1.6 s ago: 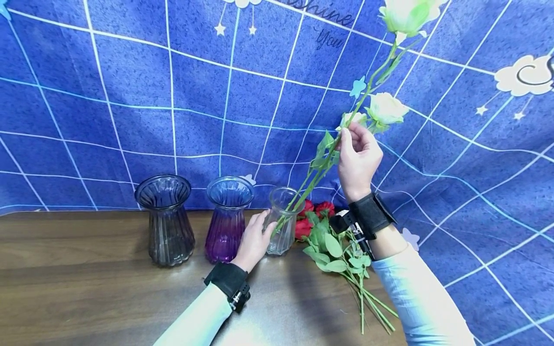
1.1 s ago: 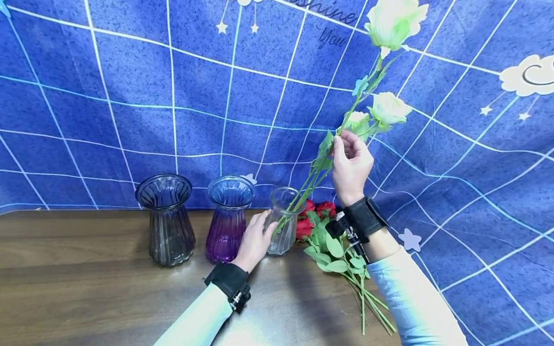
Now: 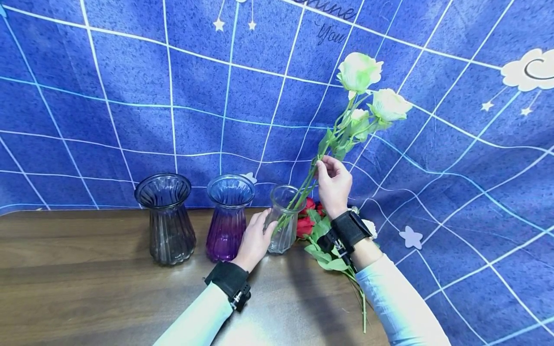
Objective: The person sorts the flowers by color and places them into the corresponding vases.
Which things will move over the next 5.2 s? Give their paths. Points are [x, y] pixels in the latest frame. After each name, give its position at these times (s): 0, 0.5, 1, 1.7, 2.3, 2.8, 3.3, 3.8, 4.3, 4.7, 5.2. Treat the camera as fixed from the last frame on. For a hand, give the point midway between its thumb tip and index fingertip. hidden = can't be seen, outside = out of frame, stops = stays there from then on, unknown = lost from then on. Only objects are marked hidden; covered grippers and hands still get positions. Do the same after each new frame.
green-white long-stemmed rose: [335, 130] [325, 144] [321, 149] [317, 154] stops
left hand: [268, 215] [267, 216] [268, 216] [268, 216] [268, 218] [267, 221] [250, 226] [220, 221] [214, 211] stops
right hand: [313, 160] [306, 172] [302, 179] [297, 185] [302, 186] [315, 193] [321, 200] [338, 205] [350, 211] [360, 222] [350, 253]

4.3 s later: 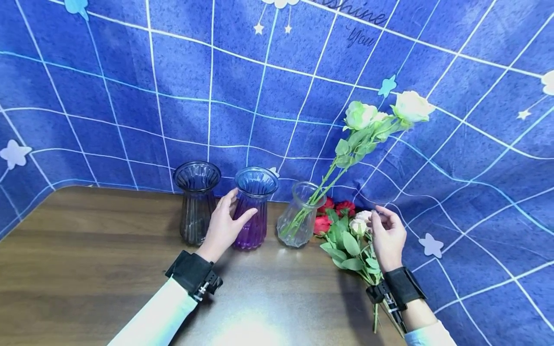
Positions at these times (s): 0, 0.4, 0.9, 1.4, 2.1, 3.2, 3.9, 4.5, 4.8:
single pale pink rose: [365, 252] [365, 252] [365, 252] [365, 252] [361, 248] [368, 236] [371, 207] [363, 171] [352, 143]
right hand: [368, 210] [378, 222] [366, 252] [359, 259] [352, 259] [366, 240] [363, 208] [347, 171] [338, 142]

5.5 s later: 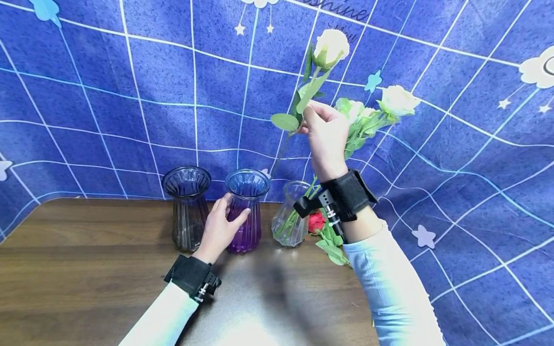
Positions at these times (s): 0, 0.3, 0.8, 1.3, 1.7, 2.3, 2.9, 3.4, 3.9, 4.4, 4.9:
single pale pink rose: [304, 106] [286, 112] [271, 131] [258, 150] [253, 159] [249, 166] [242, 173] [239, 175] [241, 176] [244, 179] [244, 179]
right hand: [296, 108] [281, 111] [265, 129] [252, 150] [247, 158] [242, 166] [239, 175] [234, 178] [242, 182] [251, 169] [292, 171]

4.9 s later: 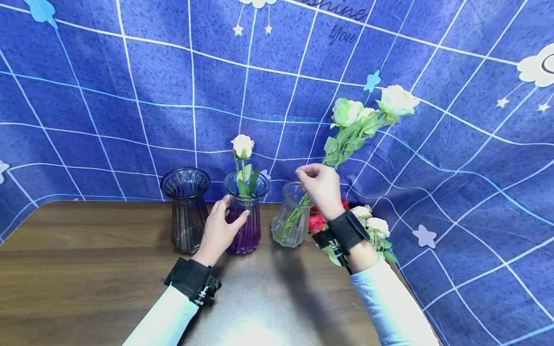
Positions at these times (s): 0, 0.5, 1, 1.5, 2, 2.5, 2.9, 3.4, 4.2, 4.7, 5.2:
right hand: [291, 171] [345, 199] [374, 237] [379, 265] [370, 269] [367, 266] [366, 266] [367, 267] [368, 271] [367, 275] [372, 274]

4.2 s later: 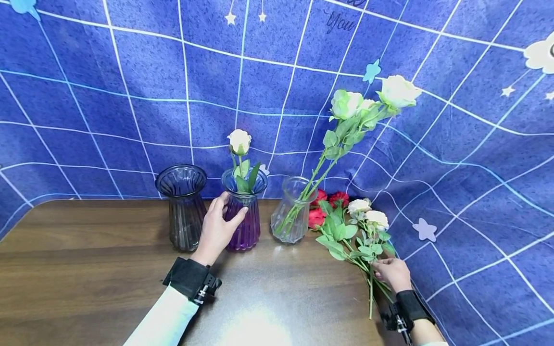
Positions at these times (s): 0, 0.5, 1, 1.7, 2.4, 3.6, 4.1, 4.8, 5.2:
pale pink multi-bloom flower spray: [371, 246] [372, 246] [375, 245] [388, 241] [407, 237] [388, 163] [350, 113] [310, 76] [301, 78]
right hand: [368, 266] [367, 270] [372, 269] [384, 268] [397, 263] [367, 213] [329, 174] [289, 137] [279, 134]

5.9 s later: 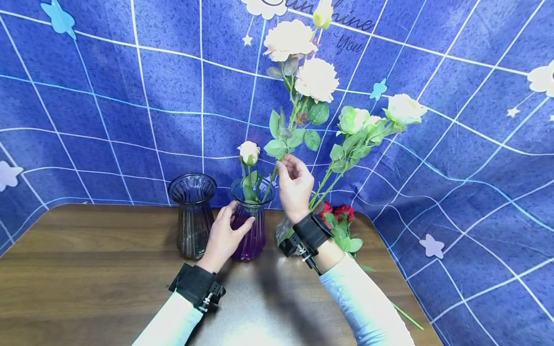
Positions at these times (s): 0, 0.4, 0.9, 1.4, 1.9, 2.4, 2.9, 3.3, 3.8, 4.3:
pale pink multi-bloom flower spray: [294, 111] [290, 113] [294, 101] [287, 119] [278, 137] [270, 170] stops
right hand: [275, 160] [271, 162] [275, 153] [269, 165] [263, 179] [266, 180] [277, 177] [291, 186] [339, 216] [360, 252]

